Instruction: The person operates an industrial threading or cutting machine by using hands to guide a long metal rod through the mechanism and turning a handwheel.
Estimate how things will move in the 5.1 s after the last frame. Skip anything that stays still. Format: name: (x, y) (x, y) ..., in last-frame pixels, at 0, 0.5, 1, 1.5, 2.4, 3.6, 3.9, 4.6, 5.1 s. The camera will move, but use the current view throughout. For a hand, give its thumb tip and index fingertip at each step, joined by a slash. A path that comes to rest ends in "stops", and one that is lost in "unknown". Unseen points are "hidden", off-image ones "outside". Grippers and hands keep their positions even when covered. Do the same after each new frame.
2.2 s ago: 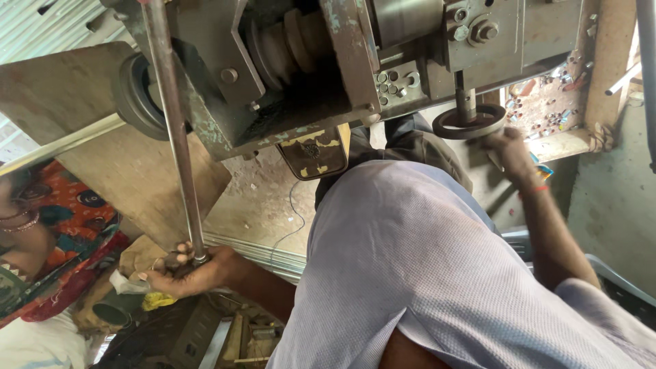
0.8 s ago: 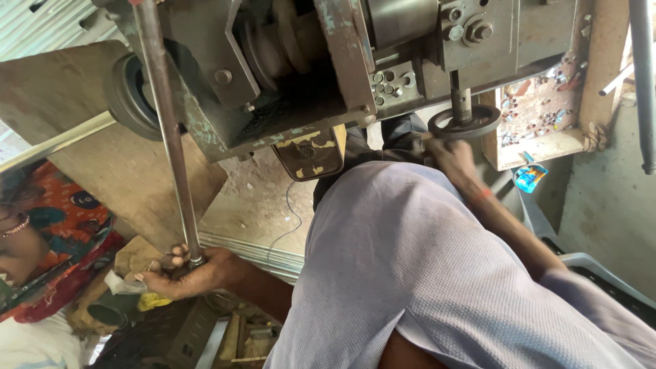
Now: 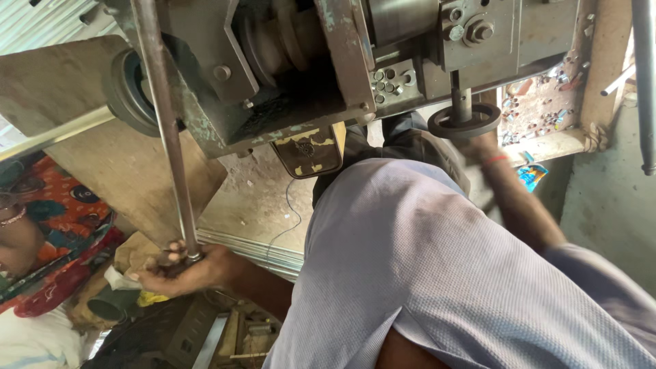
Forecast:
left hand: (175, 250)/(143, 269) (160, 263)/(135, 270) (158, 271)/(139, 264) (160, 268)/(141, 268) (180, 248)/(153, 276) (162, 275)/(144, 265) (144, 283)/(151, 262) (147, 277)/(156, 264) (138, 281)/(145, 261)
right hand: (449, 134)/(449, 129) (432, 138)/(433, 149) (519, 102)/(477, 111) (503, 113)/(472, 130) (458, 125)/(456, 118) (521, 102)/(481, 118) (519, 104)/(483, 126) (432, 145)/(437, 147) (453, 143)/(448, 141)

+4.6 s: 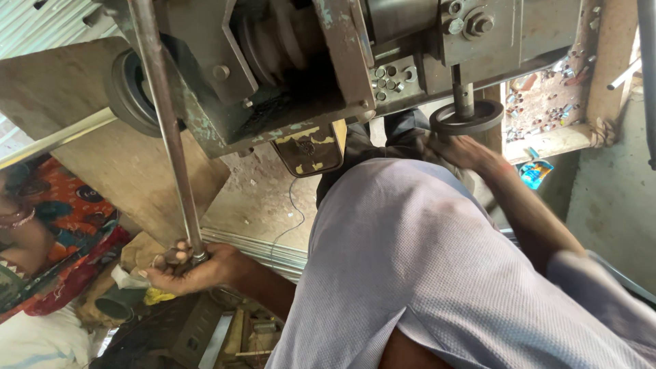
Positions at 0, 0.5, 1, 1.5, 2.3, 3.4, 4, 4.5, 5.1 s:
left hand: (154, 275)/(162, 262) (145, 278)/(152, 259) (153, 280)/(148, 265) (152, 278)/(157, 257) (182, 244)/(155, 266) (176, 246)/(149, 270) (150, 279)/(157, 260) (147, 282)/(158, 261) (177, 270)/(150, 273)
right hand: (438, 143)/(442, 145) (459, 141)/(454, 139) (500, 112)/(474, 122) (532, 97)/(487, 114) (477, 135)/(465, 138) (491, 118)/(467, 128) (532, 94)/(487, 111) (442, 139)/(444, 137) (466, 122)/(459, 113)

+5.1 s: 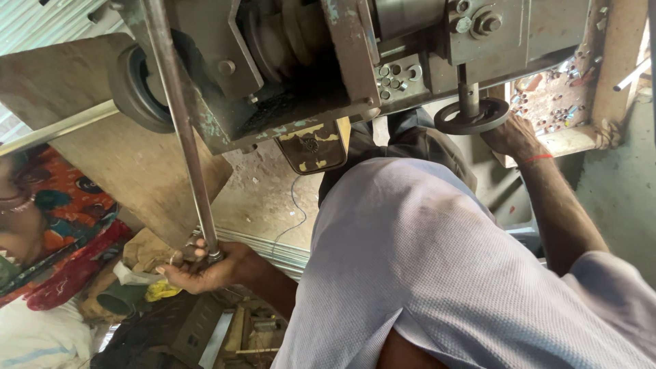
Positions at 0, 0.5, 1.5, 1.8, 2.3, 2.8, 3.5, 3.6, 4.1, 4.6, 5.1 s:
left hand: (181, 265)/(154, 268) (177, 243)/(151, 260) (181, 248)/(156, 262) (158, 273)/(147, 260) (182, 245)/(155, 265) (151, 278)/(163, 258) (152, 271)/(162, 256) (149, 271)/(161, 256) (148, 271)/(161, 254) (157, 273)/(160, 256) (149, 270)/(163, 256)
right hand: (471, 121)/(464, 112) (468, 126)/(462, 118) (538, 97)/(503, 131) (438, 128)/(441, 127) (453, 122)/(447, 113) (478, 123)/(469, 121) (535, 97)/(489, 110) (535, 96)/(490, 113) (440, 133)/(440, 134) (453, 128)/(456, 127) (438, 131)/(435, 128)

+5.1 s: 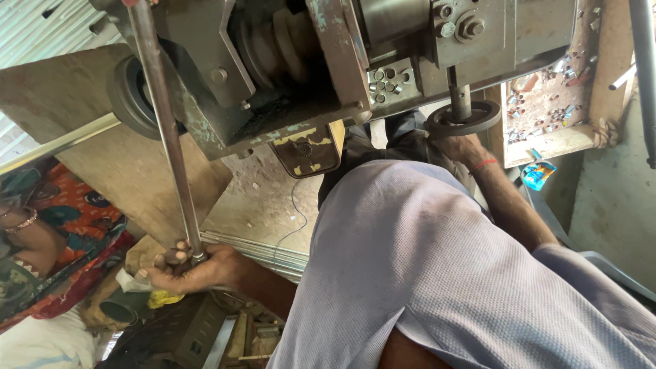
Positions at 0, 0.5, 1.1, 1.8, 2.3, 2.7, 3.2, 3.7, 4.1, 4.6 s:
left hand: (144, 275)/(159, 260) (199, 246)/(168, 273) (147, 281)/(152, 264) (145, 275)/(157, 262) (147, 277)/(159, 262) (148, 277)/(156, 266) (145, 277)/(159, 261) (142, 274)/(153, 260) stops
right hand: (432, 133)/(429, 130) (467, 123)/(469, 108) (463, 127)/(454, 118) (528, 105)/(496, 134) (529, 96)/(500, 130) (444, 128)/(441, 135) (440, 140)/(439, 143) (450, 133)/(449, 124) (458, 124)/(451, 139) (521, 101)/(484, 126)

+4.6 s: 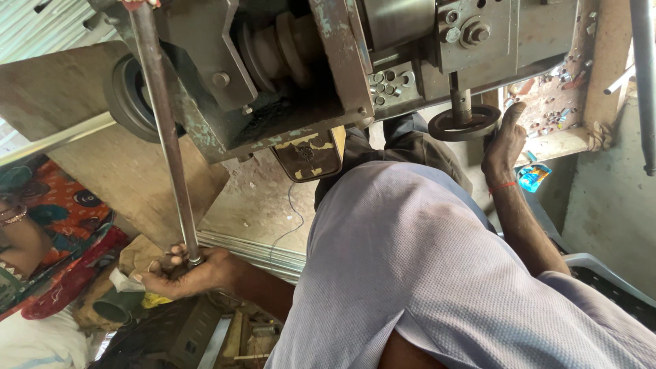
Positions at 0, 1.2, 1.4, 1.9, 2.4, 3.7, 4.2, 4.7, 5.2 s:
left hand: (140, 282)/(152, 266) (184, 263)/(153, 276) (152, 283)/(157, 268) (148, 288)/(153, 268) (144, 285)/(154, 265) (187, 255)/(165, 274) (144, 284)/(153, 267) stops
right hand: (520, 106)/(483, 130) (463, 130)/(463, 123) (435, 149)/(433, 143) (453, 130)/(445, 145) (524, 107)/(485, 131) (459, 128)/(454, 120) (474, 129)/(468, 124) (522, 108)/(481, 113) (529, 100)/(489, 128)

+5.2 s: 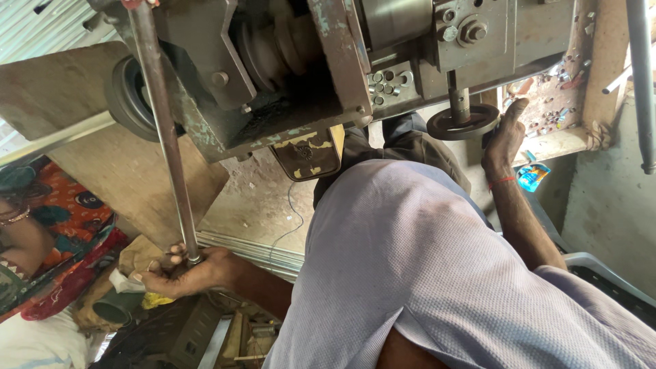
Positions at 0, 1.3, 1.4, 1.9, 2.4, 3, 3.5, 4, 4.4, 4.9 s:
left hand: (143, 280)/(154, 266) (181, 246)/(150, 274) (178, 244)/(145, 269) (141, 281)/(153, 265) (141, 280)/(155, 263) (143, 281)/(154, 267) (187, 257)/(160, 271) (161, 252)/(144, 263) (145, 274)/(160, 265) (145, 278)/(159, 266)
right hand: (530, 100)/(490, 129) (450, 149)/(445, 146) (476, 135)/(465, 132) (507, 118)/(477, 127) (524, 104)/(481, 125) (445, 130)/(444, 131) (463, 125)/(462, 118) (470, 127)/(463, 120) (515, 120)/(482, 121) (523, 105)/(493, 138)

